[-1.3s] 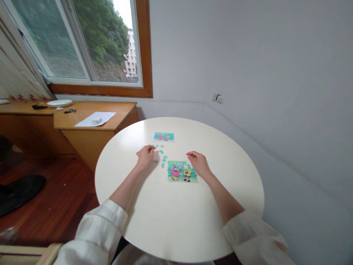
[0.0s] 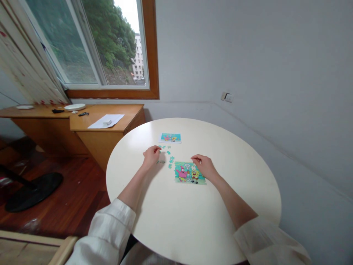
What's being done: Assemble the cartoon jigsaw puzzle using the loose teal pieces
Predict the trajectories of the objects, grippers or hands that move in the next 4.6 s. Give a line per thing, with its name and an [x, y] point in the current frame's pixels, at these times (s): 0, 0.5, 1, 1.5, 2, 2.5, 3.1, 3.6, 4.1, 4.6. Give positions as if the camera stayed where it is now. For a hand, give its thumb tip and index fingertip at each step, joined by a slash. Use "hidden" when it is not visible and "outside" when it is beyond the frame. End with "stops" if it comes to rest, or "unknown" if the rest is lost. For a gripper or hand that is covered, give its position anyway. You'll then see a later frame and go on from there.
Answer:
left hand: [158, 150]/[161, 150] [172, 162]/[170, 161] [172, 168]/[171, 165] [173, 167]/[172, 164] [175, 160]/[173, 160] stops
right hand: [194, 160]/[190, 160] [194, 160]/[190, 160] [193, 159]/[190, 160] [186, 170]/[184, 163] stops

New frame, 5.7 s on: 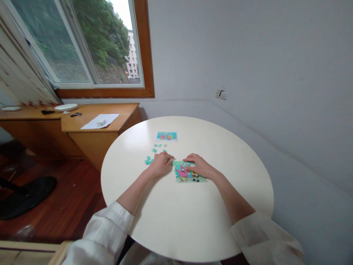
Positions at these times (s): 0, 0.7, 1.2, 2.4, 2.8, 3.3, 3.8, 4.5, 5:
left hand: [168, 161]/[174, 160] [164, 160]/[171, 161] [162, 158]/[169, 158] [146, 146]/[147, 144] [147, 146]/[148, 144] [148, 147]/[149, 145] [148, 147]/[150, 146] [149, 149]/[150, 149] [151, 150]/[150, 148]

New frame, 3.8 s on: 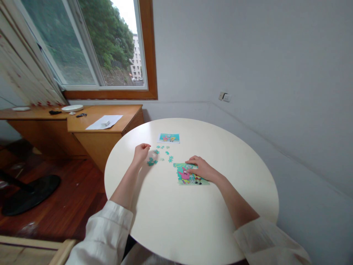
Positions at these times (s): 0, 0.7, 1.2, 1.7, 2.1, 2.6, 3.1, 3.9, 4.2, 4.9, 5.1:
left hand: [150, 148]/[151, 147] [151, 150]/[151, 150] [152, 151]/[152, 149] [152, 149]/[150, 149] [154, 148]/[151, 148] [154, 146]/[153, 147] [150, 144]/[151, 149] [150, 152]/[150, 153] [149, 152]/[149, 152] [154, 156]/[152, 154] [157, 156]/[156, 154]
right hand: [186, 171]/[184, 163] [187, 171]/[184, 163] [187, 170]/[184, 163] [196, 155]/[194, 153] [200, 153]/[196, 152] [199, 155]/[196, 155] [198, 156]/[197, 156] [200, 158]/[204, 159] [200, 157]/[203, 159] [197, 157]/[201, 159] [196, 157]/[200, 159]

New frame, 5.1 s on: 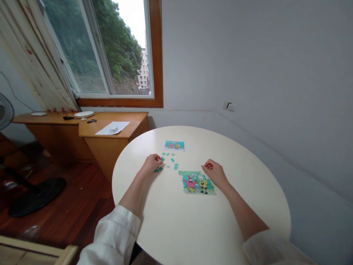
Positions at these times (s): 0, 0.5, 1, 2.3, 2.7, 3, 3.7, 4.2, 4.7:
pale green puzzle piece: [168, 166] [168, 167] [168, 164] [172, 167] [180, 182] [181, 187] stops
left hand: [162, 163]/[161, 161] [167, 167]/[168, 166] [166, 166]/[167, 165] [174, 164]/[171, 166] [181, 181]/[179, 181] [182, 186]/[180, 186] [180, 186]/[179, 187] stops

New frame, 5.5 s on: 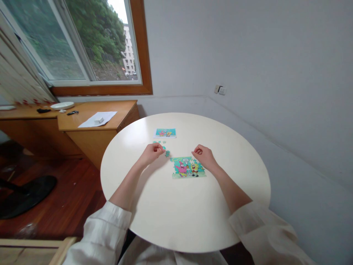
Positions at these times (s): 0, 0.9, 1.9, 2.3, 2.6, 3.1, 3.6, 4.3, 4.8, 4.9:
teal puzzle piece: [146, 158] [146, 158] [146, 158] [147, 159] [148, 158] [149, 157] [161, 154] [175, 157] [178, 158] [179, 158]
left hand: [166, 150]/[161, 152] [158, 143]/[154, 145] [149, 149]/[147, 150] [149, 160]/[147, 160] [149, 160]/[147, 160] [149, 162]/[147, 161] [162, 158]/[158, 155] [174, 160]/[174, 155] [179, 163]/[179, 156] [180, 163]/[180, 156]
right hand: [192, 152]/[195, 154] [192, 153]/[195, 154] [193, 153]/[195, 154] [193, 153]/[196, 154] [192, 153]/[195, 154] [192, 153]/[195, 154] [192, 153]/[195, 154] [184, 154]/[183, 158] [179, 158]/[178, 160] [179, 158]/[178, 160]

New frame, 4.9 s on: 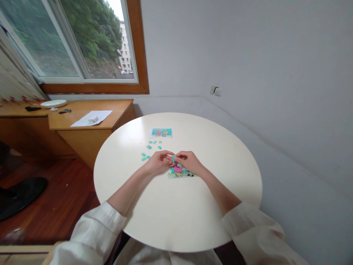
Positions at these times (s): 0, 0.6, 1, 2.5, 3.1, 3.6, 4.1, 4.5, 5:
teal puzzle piece: [174, 158] [177, 155] [180, 154] [181, 153] [182, 153] [182, 153] [192, 157] [199, 164] [200, 168]
left hand: [175, 163]/[175, 156] [172, 157]/[171, 155] [168, 155]/[167, 153] [163, 155]/[164, 154] stops
right hand: [175, 158]/[173, 160] [178, 156]/[178, 159] [180, 154]/[180, 157] [182, 154]/[181, 156] [183, 153]/[182, 155] [183, 153]/[183, 156] [193, 156]/[193, 159] [201, 164]/[204, 167] [202, 167]/[206, 170]

